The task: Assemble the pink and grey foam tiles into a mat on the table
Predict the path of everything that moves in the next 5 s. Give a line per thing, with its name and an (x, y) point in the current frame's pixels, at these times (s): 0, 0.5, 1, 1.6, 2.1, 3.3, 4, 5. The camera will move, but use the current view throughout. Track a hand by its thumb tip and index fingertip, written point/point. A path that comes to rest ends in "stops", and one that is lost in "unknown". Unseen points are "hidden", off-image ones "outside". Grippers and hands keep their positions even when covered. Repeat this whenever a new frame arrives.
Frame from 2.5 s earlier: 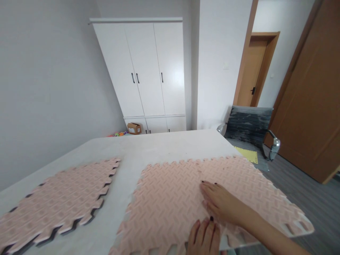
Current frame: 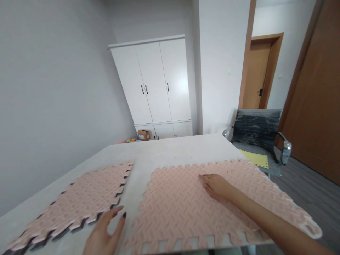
pink foam tile: (85, 197) (113, 170) (135, 148) (218, 142) (216, 149) stops
right hand: (207, 185)/(200, 178) (205, 198)/(202, 181) (209, 168)/(202, 167) (250, 139)/(243, 145) (240, 152)/(243, 154) (241, 154)/(244, 155) (242, 154)/(245, 154) (235, 159)/(231, 156)

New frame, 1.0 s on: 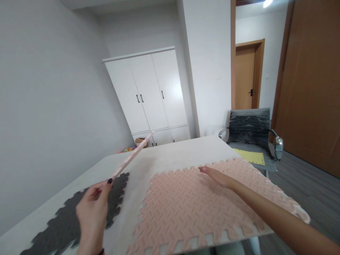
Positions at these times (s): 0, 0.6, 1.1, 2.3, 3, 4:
pink foam tile: (133, 156) (212, 143) (212, 149) (212, 150) stops
left hand: (109, 183)/(107, 183) (193, 158)/(192, 158) (201, 161)/(198, 159) (220, 169)/(213, 160) (223, 169)/(213, 163) (221, 170)/(212, 164)
right hand: (203, 168)/(198, 168) (241, 138)/(234, 144) (234, 151)/(237, 153) (235, 153)/(239, 154) (236, 152)/(239, 153) (230, 159)/(226, 156)

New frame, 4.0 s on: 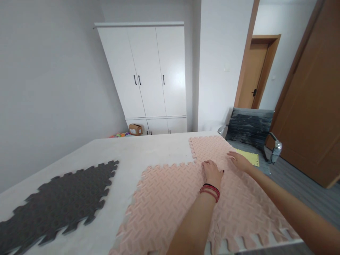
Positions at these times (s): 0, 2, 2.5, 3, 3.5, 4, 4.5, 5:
grey foam tile: (63, 200) hidden (61, 197) (87, 180) (111, 164) (169, 151) (170, 153) (170, 154)
right hand: (232, 159)/(227, 155) (235, 162)/(236, 162) (234, 162)/(236, 162) (236, 162)/(236, 162) (236, 161)/(235, 161) (237, 161)/(236, 161) (236, 160)/(236, 161) (219, 160)/(213, 155)

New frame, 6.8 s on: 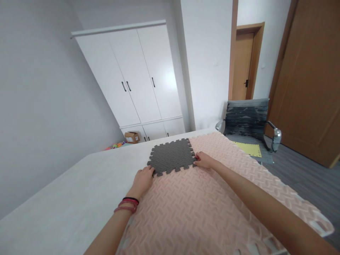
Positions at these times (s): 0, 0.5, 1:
left hand: (151, 175)/(155, 171) (173, 181)/(160, 170) (176, 182)/(166, 170)
right hand: (195, 163)/(196, 159) (195, 160)/(196, 158) (194, 167)/(192, 168)

